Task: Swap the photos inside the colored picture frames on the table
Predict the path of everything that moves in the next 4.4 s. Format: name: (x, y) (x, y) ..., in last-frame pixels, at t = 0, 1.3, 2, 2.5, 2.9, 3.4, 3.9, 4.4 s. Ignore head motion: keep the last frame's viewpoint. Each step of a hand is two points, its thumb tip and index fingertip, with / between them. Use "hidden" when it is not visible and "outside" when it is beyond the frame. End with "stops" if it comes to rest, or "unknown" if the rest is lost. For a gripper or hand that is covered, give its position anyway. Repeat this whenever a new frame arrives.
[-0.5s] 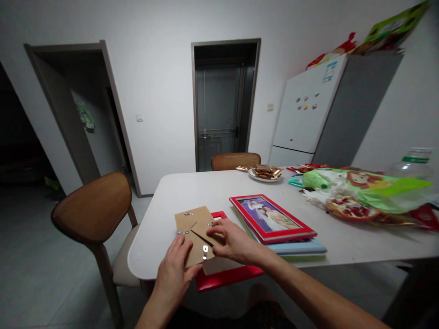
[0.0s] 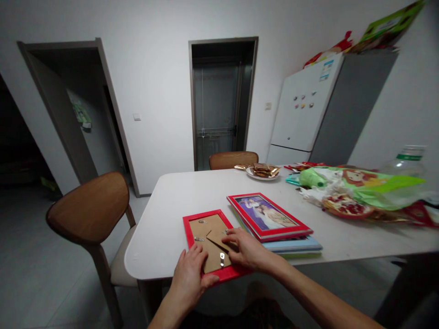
left hand: (215, 278)/(209, 253) (206, 278)/(204, 254) (203, 276)/(204, 252) (202, 276)/(202, 252) (202, 276)/(202, 251) (202, 276)/(203, 253) (203, 284)/(203, 271) (203, 287)/(204, 260)
right hand: (232, 251)/(221, 243) (217, 255)/(211, 247) (215, 278)/(203, 260) (208, 280)/(198, 262) (208, 284)/(197, 259) (214, 282)/(210, 273) (192, 242)/(191, 246) (193, 242)/(190, 243)

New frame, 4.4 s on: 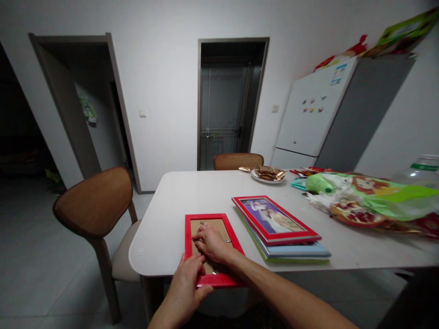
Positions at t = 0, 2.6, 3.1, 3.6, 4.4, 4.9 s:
red picture frame with yellow-toned couple photo: (214, 248) (226, 222) (235, 217) (265, 192) (280, 203) (234, 186)
couple photo with white backing sheets: hidden (224, 221) (233, 217) (262, 192) (278, 202) (232, 186)
red picture frame with purple wedding photo: (272, 218) (272, 218) (272, 218) (272, 218) (264, 230) (220, 202)
light blue picture frame: (293, 250) (293, 250) (293, 250) (293, 250) (270, 238) (222, 207)
green picture frame: (294, 260) (294, 260) (294, 260) (294, 260) (268, 246) (221, 214)
right hand: (197, 241)/(193, 242) (231, 228)/(229, 223) (242, 231)/(239, 214) (289, 210)/(288, 192) (305, 220)/(293, 212) (240, 194)/(239, 191)

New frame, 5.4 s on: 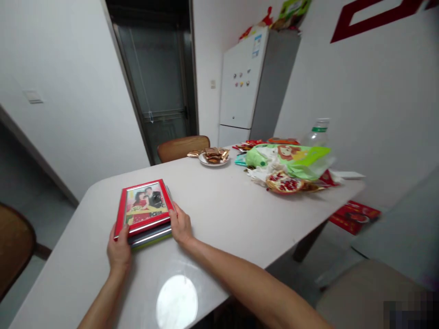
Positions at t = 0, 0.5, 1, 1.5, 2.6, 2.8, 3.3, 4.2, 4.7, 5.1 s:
red picture frame with yellow-toned couple photo: (144, 206) (134, 208) (72, 239) (72, 239) (124, 230) (117, 258) (139, 309) (152, 296) (148, 293) (147, 294)
brown backing board with metal clips: hidden hidden hidden hidden hidden hidden (155, 294) (163, 285) (158, 282) (156, 280)
couple photo with white backing sheets: (145, 204) (135, 206) (84, 225) (84, 225) (125, 225) (123, 252) hidden hidden hidden hidden
red picture frame with purple wedding photo: (147, 228) (143, 228) (84, 235) stops
light blue picture frame: (150, 237) (145, 236) (143, 229) stops
green picture frame: (151, 244) (147, 242) (145, 235) stops
left hand: (126, 225)/(121, 221) (111, 241)/(105, 238) (114, 217)/(93, 183) (92, 201)/(123, 228) (127, 236)/(127, 231) (142, 266)/(139, 249) outside/(188, 318) outside/(153, 322) outside outside
right hand: (173, 209)/(170, 202) (175, 216)/(176, 207) (114, 232)/(124, 179) (137, 193)/(139, 225) (160, 247)/(158, 235) (166, 240)/(168, 219) (178, 273)/(171, 260) (185, 259)/(178, 255) (171, 314)/(159, 315) (153, 310)/(147, 306)

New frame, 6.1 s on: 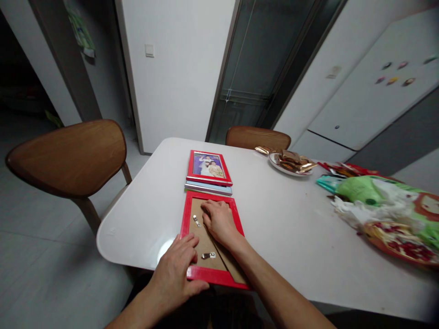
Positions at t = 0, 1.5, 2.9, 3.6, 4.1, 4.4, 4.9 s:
red picture frame with yellow-toned couple photo: (213, 236) (214, 235) (223, 209) (222, 213) stops
brown backing board with metal clips: (211, 235) (212, 201) (159, 206) stops
couple photo with white backing sheets: hidden hidden (221, 206) (191, 198) (193, 205) (195, 205) (197, 204)
left hand: (207, 289)/(198, 269) (194, 196)/(194, 193) (249, 214)/(237, 191) (180, 189)/(180, 175) (175, 199)/(177, 194) (179, 199)/(179, 196) (197, 203)/(199, 199)
right hand: (205, 214)/(201, 207) (211, 198)/(208, 186) (243, 202)/(245, 187) (241, 205)/(242, 197) (241, 206)/(240, 201) (227, 202)/(227, 193) (208, 200)/(209, 187)

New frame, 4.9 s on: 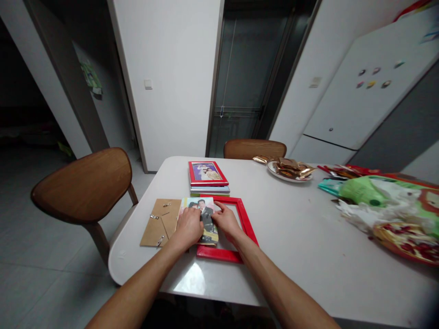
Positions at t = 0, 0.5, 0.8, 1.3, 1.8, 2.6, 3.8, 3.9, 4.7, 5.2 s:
brown backing board with metal clips: (163, 223) (163, 223) (163, 223) (163, 223) (163, 223) (163, 223) (165, 222) (167, 216) (224, 224) (227, 224)
couple photo with white backing sheets: (200, 220) (196, 202) (182, 211) (195, 201) (232, 220) (224, 224) (227, 227) (227, 227) (227, 227) hidden
left hand: (202, 219)/(203, 215) (204, 208)/(200, 207) (180, 192)/(183, 185) (177, 193)/(180, 183) (206, 218)/(208, 206) (212, 232)/(214, 220) (165, 244)/(163, 216) (165, 240)/(166, 210) (220, 244)/(220, 227) (229, 254)/(221, 222)
right hand: (212, 215)/(212, 202) (202, 202)/(198, 193) (197, 204)/(194, 196) (215, 209)/(213, 202) (243, 220)/(234, 210) (234, 221)/(237, 215) (177, 233)/(178, 212) (182, 226)/(183, 206) (243, 237)/(238, 227) (242, 238)/(239, 227)

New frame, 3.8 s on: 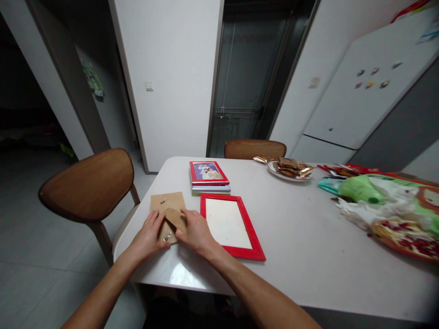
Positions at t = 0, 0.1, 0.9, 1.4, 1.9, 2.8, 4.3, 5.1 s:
brown backing board with metal clips: (168, 218) (170, 211) (225, 220) stops
left hand: (167, 241)/(166, 214) (167, 237)/(169, 208) (221, 240)/(221, 224) (230, 250)/(221, 220) (232, 251)/(223, 227) (229, 258)/(221, 234) (226, 256)/(219, 243) (226, 258)/(219, 244)
right hand: (180, 229)/(180, 209) (184, 223)/(185, 203) (243, 233)/(239, 224) (242, 234)/(239, 224) (242, 233)/(239, 227) (243, 224)/(242, 225) (236, 245)/(226, 247) (213, 219)/(210, 219)

